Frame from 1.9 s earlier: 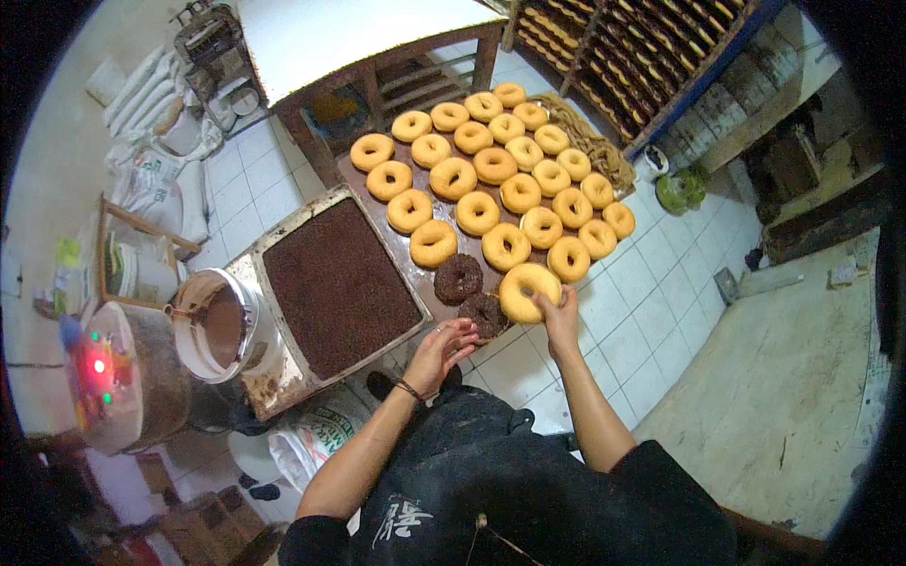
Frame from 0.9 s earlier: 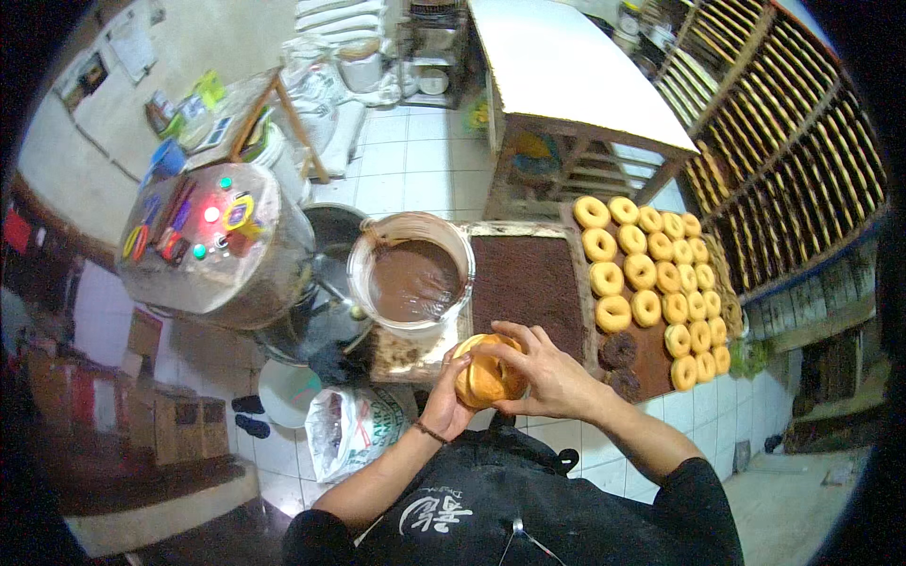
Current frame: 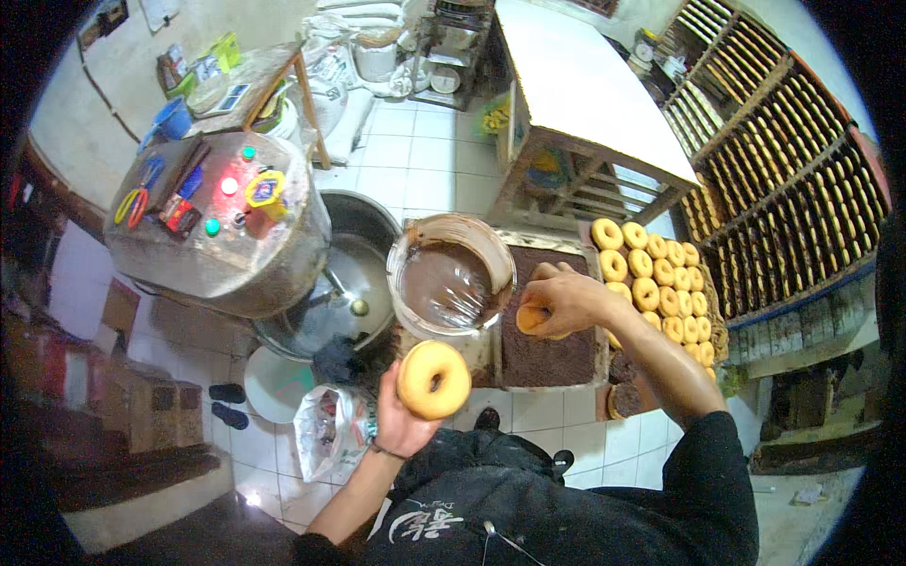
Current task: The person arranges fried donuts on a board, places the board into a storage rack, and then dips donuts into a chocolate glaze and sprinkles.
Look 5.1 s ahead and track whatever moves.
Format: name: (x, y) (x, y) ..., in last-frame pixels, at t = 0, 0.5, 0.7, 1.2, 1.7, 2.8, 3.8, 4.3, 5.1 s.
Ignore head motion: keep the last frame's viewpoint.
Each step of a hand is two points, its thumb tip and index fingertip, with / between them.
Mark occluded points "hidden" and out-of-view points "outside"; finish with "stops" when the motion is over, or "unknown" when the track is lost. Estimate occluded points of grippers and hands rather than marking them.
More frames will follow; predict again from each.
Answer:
ring donut: (433, 379) (540, 354) (556, 353) (525, 333) (539, 338) (580, 329) (639, 382) stops
ring donut: (535, 316) (576, 361) (593, 320) (568, 329) (580, 313) (637, 349) stops
ring donut: (676, 388) (676, 388) (676, 388) (676, 388) (676, 388) (676, 388) (660, 387) (640, 384) (513, 341)
ring donut: (672, 358) (672, 358) (672, 358) (672, 358) (672, 358) (672, 358) (672, 358) (672, 358) (553, 330)
left hand: (389, 361)/(430, 350) (526, 339)/(548, 332) (551, 330)/(556, 322) (527, 350)/(526, 327) (531, 350)/(527, 337) (559, 312)/(564, 321) (596, 390)/(590, 386) (630, 347)/(649, 360) (499, 320)/(517, 310)
right hand: (533, 330)/(518, 298) (574, 376)/(584, 343) (588, 312)/(600, 300) (565, 341)/(568, 324) (583, 321)/(580, 309) (632, 358)/(627, 345) (660, 395)/(668, 405) (663, 364)/(661, 367) (544, 363)/(561, 305)

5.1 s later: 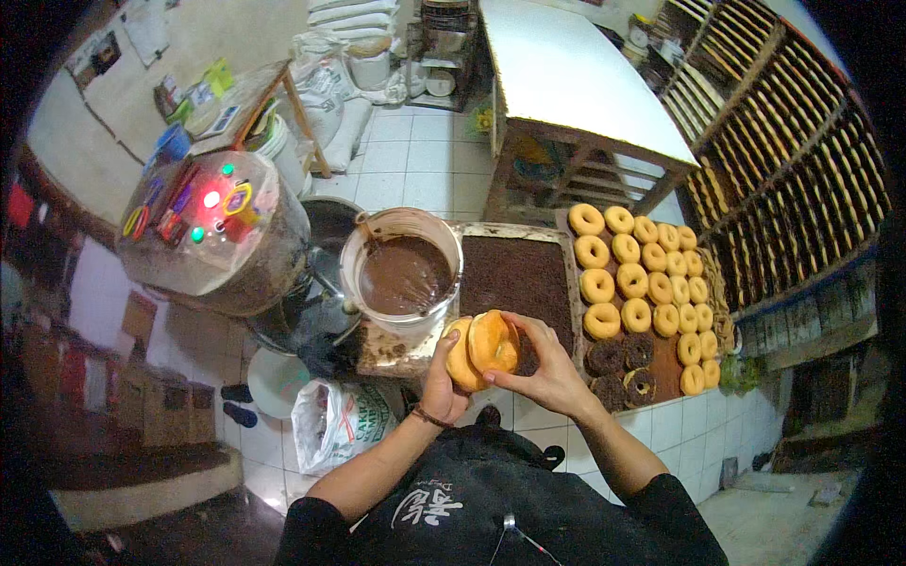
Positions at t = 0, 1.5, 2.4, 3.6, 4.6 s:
ring donut: (464, 354) (484, 322) (501, 347) (501, 344) (664, 384)
ring donut: (494, 344) (534, 349) (538, 334) (660, 346) (660, 346)
left hand: (445, 334)/(470, 321) (449, 299)/(489, 299) (493, 360)/(495, 335) (494, 351)/(489, 342) (591, 366)/(590, 370)
right hand: (488, 378)/(508, 315) (518, 373)/(518, 335) (535, 353)/(535, 336) (662, 369)/(665, 365) (665, 398)/(665, 390)

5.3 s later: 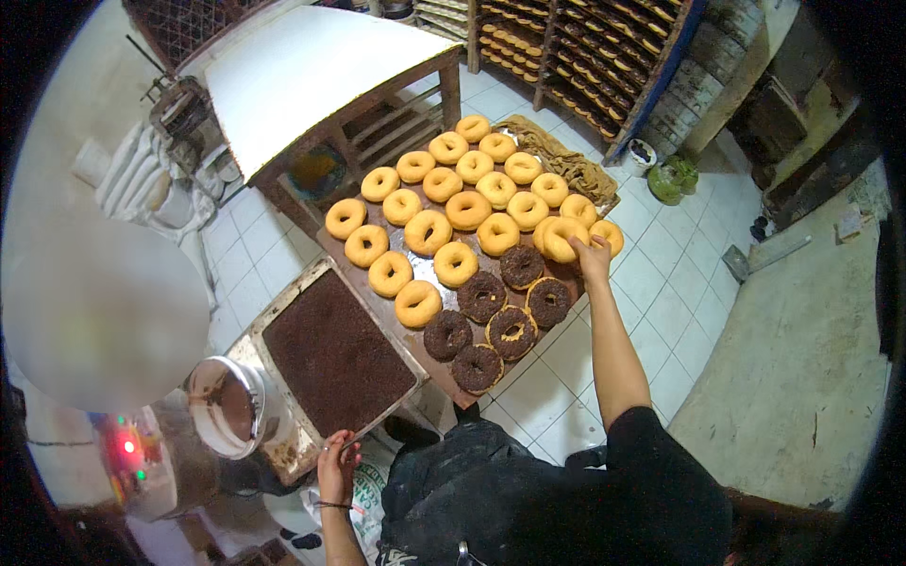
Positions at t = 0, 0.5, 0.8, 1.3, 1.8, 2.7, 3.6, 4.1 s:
ring donut: (565, 239) (448, 317) (316, 409) (217, 477) (224, 403) (306, 413) (373, 341) (561, 236)
ring donut: (548, 235) (437, 308) (332, 415) (275, 470) (262, 500) (344, 410) (360, 385) (347, 387)
left hand: (335, 437)/(341, 432) (342, 382)/(372, 367) (290, 404)/(317, 383) (235, 466)/(247, 443) (230, 510)/(237, 487) (295, 407)/(318, 385) (355, 402)/(348, 397) (350, 398)/(344, 397)
right hand: (570, 241)/(590, 241) (455, 306)/(456, 285) (336, 400)/(336, 370) (248, 482)/(215, 451) (244, 410)/(223, 391) (316, 424)/(299, 390) (384, 343)/(378, 326) (562, 249)/(571, 241)

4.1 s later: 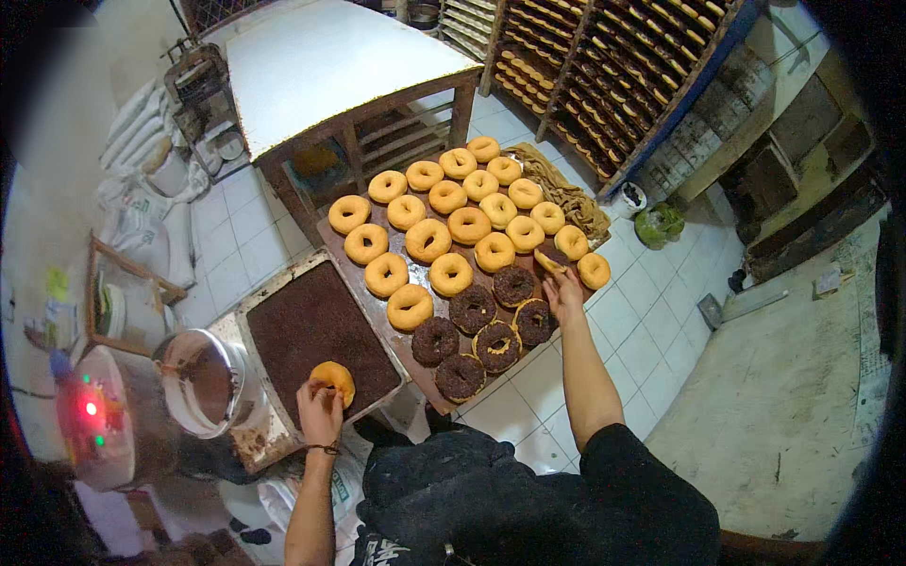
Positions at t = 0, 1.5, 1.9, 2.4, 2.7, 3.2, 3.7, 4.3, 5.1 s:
ring donut: (331, 385) (558, 291) stops
ring donut: (593, 270) (593, 270) (588, 242) (511, 237) (316, 387) (180, 477) (193, 392) (185, 441) (327, 338)
ring donut: (571, 242) (571, 242) (571, 242) (489, 245) (322, 395) (225, 457) (218, 507) (241, 420) (318, 381)
left hand: (336, 396)/(329, 395) (303, 417)/(309, 415) (265, 456)/(268, 451) (340, 393)/(349, 385) (280, 376)/(321, 358) (206, 455)/(210, 435) (195, 513)/(199, 497) (212, 414)/(230, 394) (324, 392)/(311, 371)
right hand: (553, 272)/(561, 265) (587, 285)/(597, 288) (584, 241)/(601, 249) (518, 239)/(517, 218) (338, 381)/(336, 347) (219, 487)/(192, 447) (217, 393)/(202, 372) (225, 435)/(209, 405) (340, 353)/(330, 335)

